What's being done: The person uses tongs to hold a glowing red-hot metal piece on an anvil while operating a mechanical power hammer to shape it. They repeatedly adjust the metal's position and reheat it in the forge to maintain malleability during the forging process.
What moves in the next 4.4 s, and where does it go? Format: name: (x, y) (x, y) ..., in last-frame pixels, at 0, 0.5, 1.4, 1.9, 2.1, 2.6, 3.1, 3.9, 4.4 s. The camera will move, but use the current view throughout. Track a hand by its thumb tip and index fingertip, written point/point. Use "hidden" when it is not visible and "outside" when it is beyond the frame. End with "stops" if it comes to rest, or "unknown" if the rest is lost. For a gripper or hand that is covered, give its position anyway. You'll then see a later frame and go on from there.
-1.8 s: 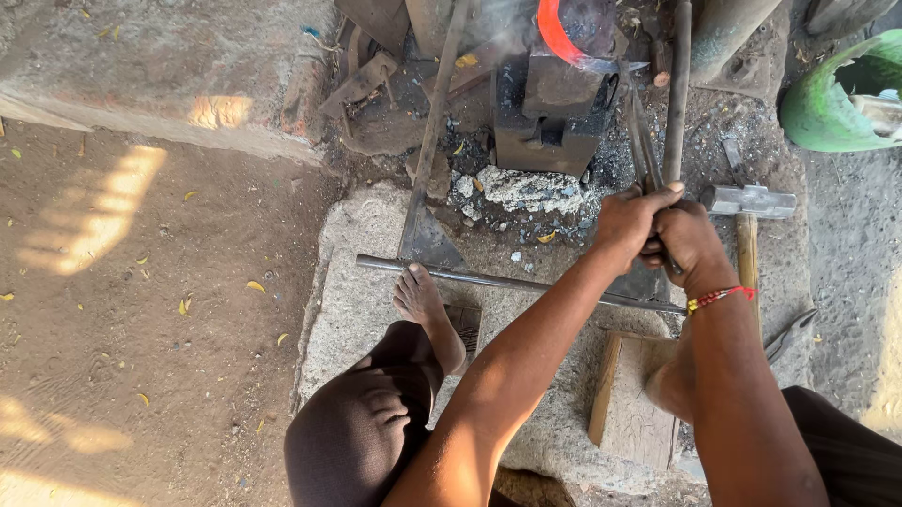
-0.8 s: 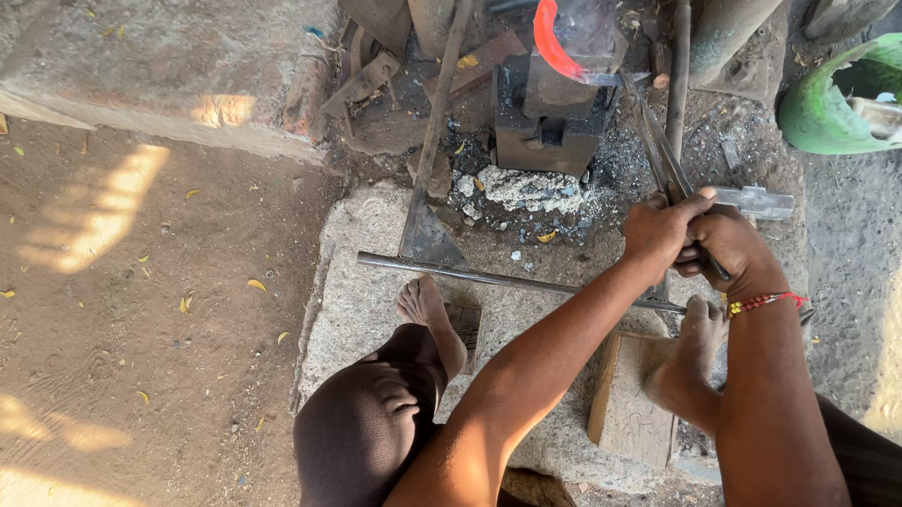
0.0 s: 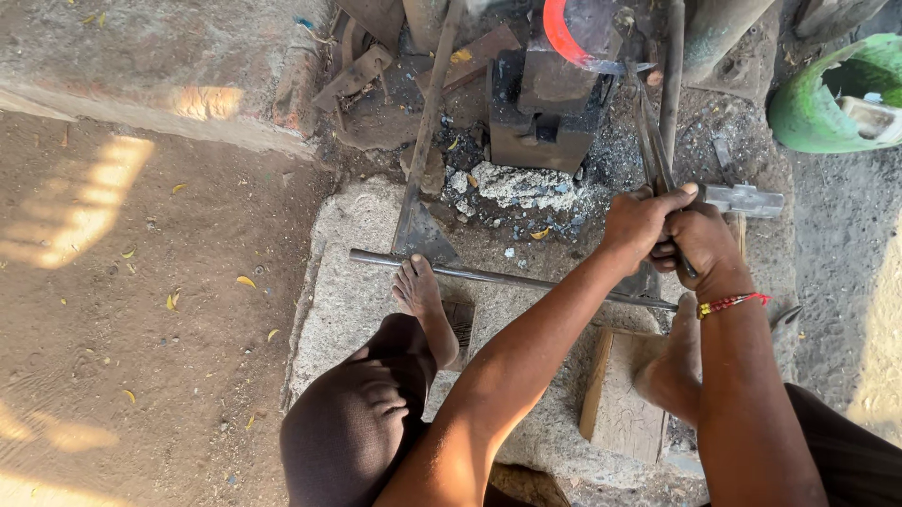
long metal tongs: (655, 158) (647, 159) (650, 165) (628, 153) (618, 151) (615, 157) (612, 162) (583, 138) (592, 147)
curved metal sickle blade: (561, 39) (558, 45) (557, 46) (558, 33) (551, 30) (552, 39) (545, 43) (574, 39) (579, 31)
left hand: (690, 191)/(675, 212) (679, 189)/(664, 214) (684, 200)/(670, 222) (653, 187)/(631, 213) (642, 184)/(621, 211) (637, 189)/(623, 212) (637, 194)/(621, 217) (581, 168)/(572, 189) (592, 191)/(585, 199)
right hand: (662, 224)/(658, 224) (651, 223)/(646, 222) (657, 232)/(653, 228) (625, 211)/(624, 220) (613, 209)/(616, 218) (612, 214)/(607, 224) (607, 220)/(610, 225) (550, 186)/(543, 181) (566, 197)/(554, 201)

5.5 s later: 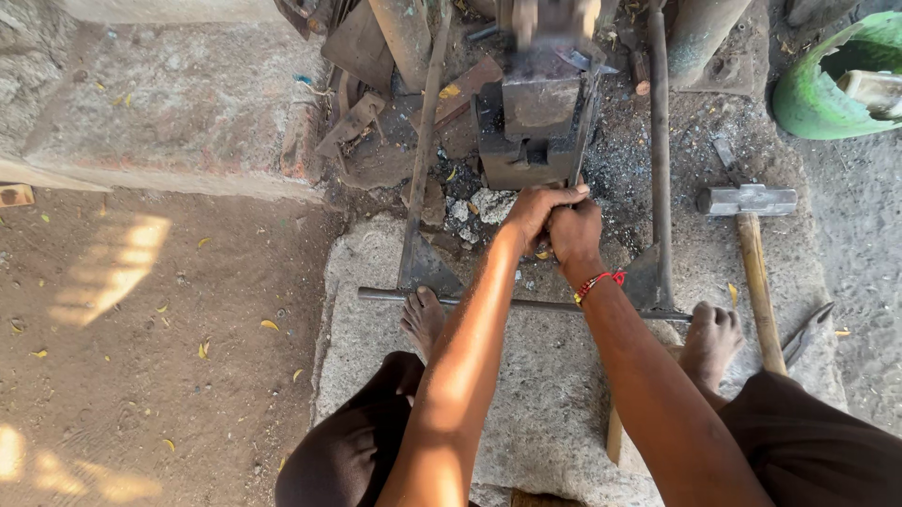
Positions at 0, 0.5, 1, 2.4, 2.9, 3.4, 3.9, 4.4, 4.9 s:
long metal tongs: (579, 155) (604, 169) (637, 185) (629, 172) (612, 165) (597, 150) (575, 145) (590, 154) (623, 167)
left hand: (582, 190)/(578, 198) (618, 207)/(609, 224) (666, 227)/(656, 238) (657, 214)/(648, 229) (638, 203)/(633, 220) (616, 186)/(611, 208) (582, 178)/(582, 192) (601, 188)/(592, 209) (646, 204)/(642, 220)
right hand: (556, 205)/(549, 202) (595, 219)/(585, 231) (643, 243)/(633, 244) (635, 234)/(626, 236) (611, 220)/(606, 225) (590, 201)/(581, 207) (558, 189)/(550, 198) (574, 199)/(565, 206) (623, 219)/(615, 221)

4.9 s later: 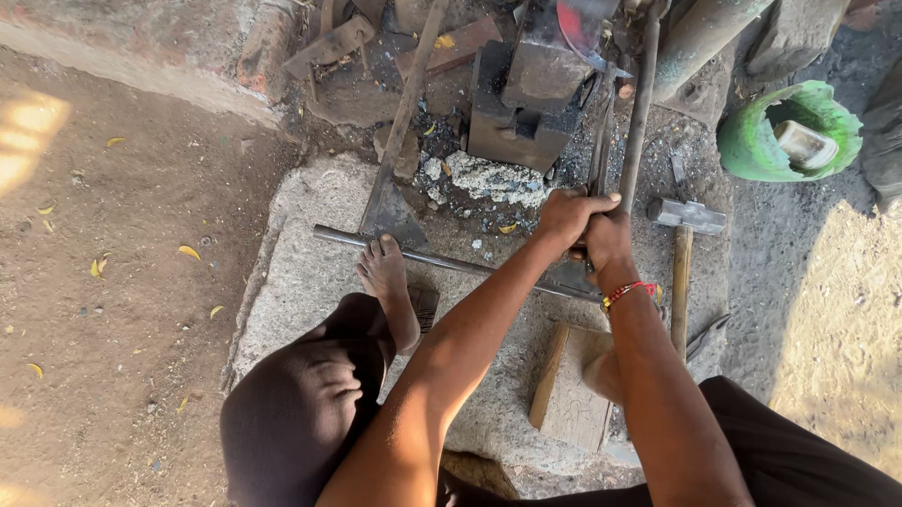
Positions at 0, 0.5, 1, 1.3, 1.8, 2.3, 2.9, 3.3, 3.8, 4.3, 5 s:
long metal tongs: (599, 161) (614, 175) (629, 193) (609, 180) (583, 159) (578, 155) (585, 153) (589, 170) (589, 172) (589, 171) (589, 161)
curved metal sickle blade: (571, 31) (564, 40) (565, 46) (558, 38) (556, 35) (549, 26) (563, 17) (570, 28) (553, 46) (541, 32) (576, 40)
left hand: (614, 200)/(604, 215) (637, 216)/(623, 231) (661, 237)/(640, 251) (632, 221)/(619, 235) (600, 196)/(591, 208) (592, 190)/(581, 199) (592, 186)/(575, 206) (594, 208)/(587, 218) (602, 212)/(591, 223) (606, 210)/(598, 220) (590, 201)/(579, 212)
right hand: (588, 210)/(580, 212) (615, 233)/(604, 234) (640, 250)/(640, 232) (610, 241)/(599, 237) (572, 210)/(563, 212) (564, 208)/(556, 204) (551, 204)/(542, 205) (560, 228)/(552, 232) (569, 234)/(563, 232) (570, 236)/(564, 233) (558, 218)/(552, 215)

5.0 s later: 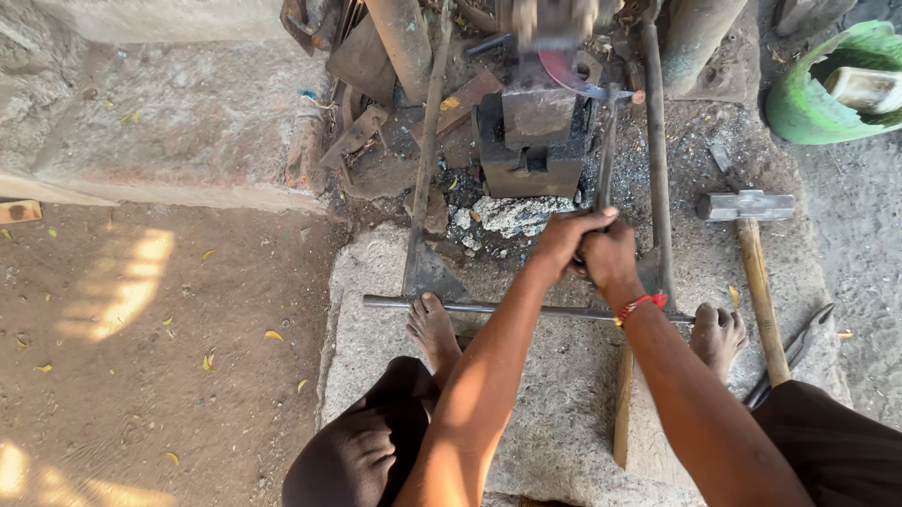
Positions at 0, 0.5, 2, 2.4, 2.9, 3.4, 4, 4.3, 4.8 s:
long metal tongs: (605, 175) (577, 156) (588, 167) (611, 183) (646, 202) (658, 217) (646, 200) (625, 184) (610, 170)
curved metal sickle blade: (558, 72) (558, 42) (558, 59) (562, 73) (570, 88) (570, 99) (563, 90) stops
left hand: (608, 213)/(607, 225) (565, 187)/(569, 199) (584, 197)/(586, 214) (622, 217)/(621, 246) (668, 236)/(668, 252) (691, 257)/(687, 270) (672, 237)/(670, 256) (645, 218)/(646, 236) (626, 205)/(628, 230)
right hand: (588, 235)/(584, 233) (545, 203)/(545, 193) (564, 220)/(565, 215) (608, 243)/(603, 244) (657, 262)/(652, 262) (688, 288)/(682, 283) (666, 257)/(658, 259) (636, 237)/(631, 242) (612, 223)/(605, 231)

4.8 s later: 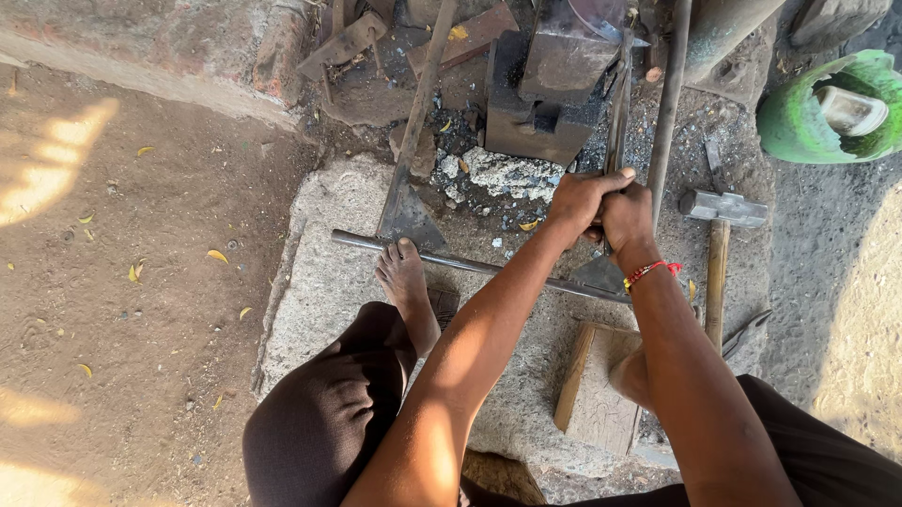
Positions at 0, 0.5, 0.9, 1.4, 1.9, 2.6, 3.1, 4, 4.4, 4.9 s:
long metal tongs: (617, 134) (623, 151) (622, 159) (618, 164) (559, 165) (510, 150) (534, 129) (550, 123) (538, 125) (516, 133)
curved metal sickle blade: (589, 21) (581, 28) (566, 32) (560, 30) (510, 9) outside (581, 40) (599, 11) (596, 11) (586, 23)
left hand: (627, 175)/(619, 201) (644, 193)/(634, 208) (643, 201)/(633, 219) (642, 207)/(627, 228) (574, 178)/(600, 190) (505, 174)/(489, 175) (568, 141)/(541, 175) (572, 135)/(566, 154) (562, 135)/(559, 144) (539, 169)/(526, 173)
right hand: (604, 190)/(594, 198) (619, 213)/(611, 215) (620, 223)/(614, 224) (620, 233)/(613, 231) (603, 266)/(557, 243) (483, 255)/(473, 238) (538, 226)/(535, 221) (558, 211)/(546, 208) (526, 206)/(524, 213) (505, 221)/(504, 207)

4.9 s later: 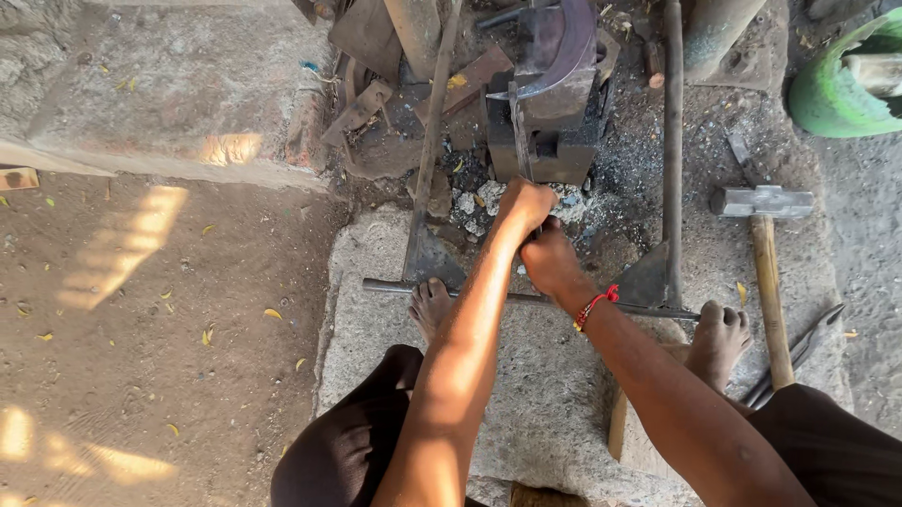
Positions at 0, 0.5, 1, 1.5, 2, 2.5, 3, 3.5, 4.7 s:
long metal tongs: (524, 166) (531, 155) (547, 134) (542, 143) (523, 159) (510, 170) (500, 189) (512, 180) (527, 159)
curved metal sickle blade: (569, 56) (550, 67) (556, 37) (554, 33) (550, 63) (556, 61) (560, 73) (563, 82) (559, 72)
left hand: (551, 196)/(543, 201) (554, 170)/(541, 180) (571, 146)/(558, 160) (559, 159)/(547, 172) (548, 188)/(544, 206) (533, 208)/(528, 216) (519, 233)/(512, 239) (542, 213)/(532, 226) (548, 177)/(539, 191)
right hand: (527, 249)/(524, 236) (540, 229)/(547, 249) (573, 212)/(580, 220) (552, 219)/(561, 234) (528, 238)/(531, 246) (504, 250)/(504, 257) (477, 275)/(482, 271) (490, 263)/(496, 265) (522, 235)/(524, 247)

